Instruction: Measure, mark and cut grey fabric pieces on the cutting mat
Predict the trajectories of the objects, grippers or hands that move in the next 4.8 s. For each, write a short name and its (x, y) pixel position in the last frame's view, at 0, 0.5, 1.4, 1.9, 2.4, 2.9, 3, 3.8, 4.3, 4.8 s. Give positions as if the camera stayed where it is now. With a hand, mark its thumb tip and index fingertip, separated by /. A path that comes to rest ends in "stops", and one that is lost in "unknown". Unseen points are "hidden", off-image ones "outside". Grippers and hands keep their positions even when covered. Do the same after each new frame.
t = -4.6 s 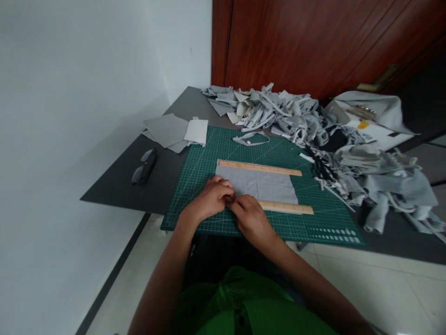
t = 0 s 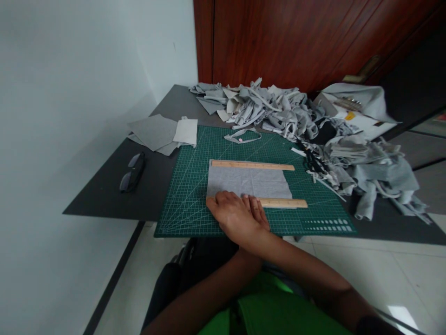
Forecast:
wooden ruler: (253, 166) (253, 166) (253, 166) (253, 166) (254, 164) (250, 163) (249, 162) (247, 141) (264, 166) (266, 166)
small tailor's chalk: hidden hidden (271, 212) (268, 222) (269, 219) hidden hidden hidden hidden hidden
right hand: (231, 214)/(233, 199) (232, 215)/(230, 199) (278, 213)/(266, 209) (280, 226)/(259, 207) (283, 220)/(261, 203) (281, 220)/(262, 205) (280, 222)/(261, 206) (278, 222)/(262, 208) stops

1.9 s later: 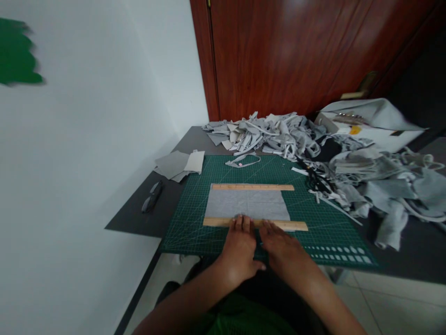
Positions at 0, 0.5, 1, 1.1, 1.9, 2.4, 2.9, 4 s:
wooden ruler: (253, 187) (252, 186) (251, 185) (250, 184) (243, 166) (266, 187) (268, 187) (271, 185)
left hand: (266, 265)/(254, 223) (253, 186)/(254, 187) (256, 185)/(254, 186) (257, 184)/(255, 184) (246, 158)/(243, 159) (267, 183)/(269, 176) (278, 201)/(274, 184) (282, 203)/(277, 182)

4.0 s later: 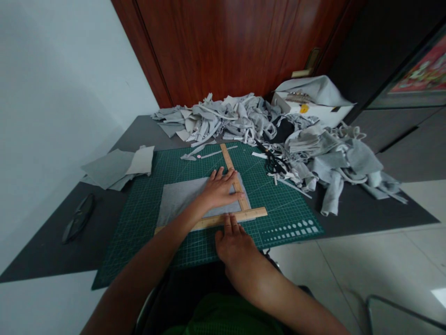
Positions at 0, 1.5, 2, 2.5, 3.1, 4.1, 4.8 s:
left hand: (243, 195)/(238, 173) (243, 192)/(240, 175) (241, 192)/(240, 177) (240, 191)/(238, 177) (241, 193)/(233, 172) (243, 200)/(245, 183) (243, 198)/(240, 180)
right hand: (231, 255)/(220, 234) (225, 243)/(219, 232) (225, 247)/(219, 231) (225, 241)/(219, 232) (221, 239)/(218, 234) (222, 239)/(218, 231) (220, 236)/(218, 232)

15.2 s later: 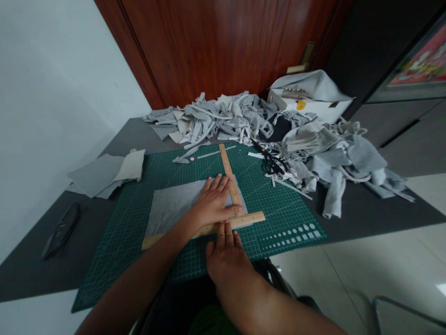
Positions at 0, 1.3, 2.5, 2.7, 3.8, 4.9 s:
left hand: (242, 208)/(233, 181) (237, 197)/(231, 175) (239, 204)/(236, 180) stops

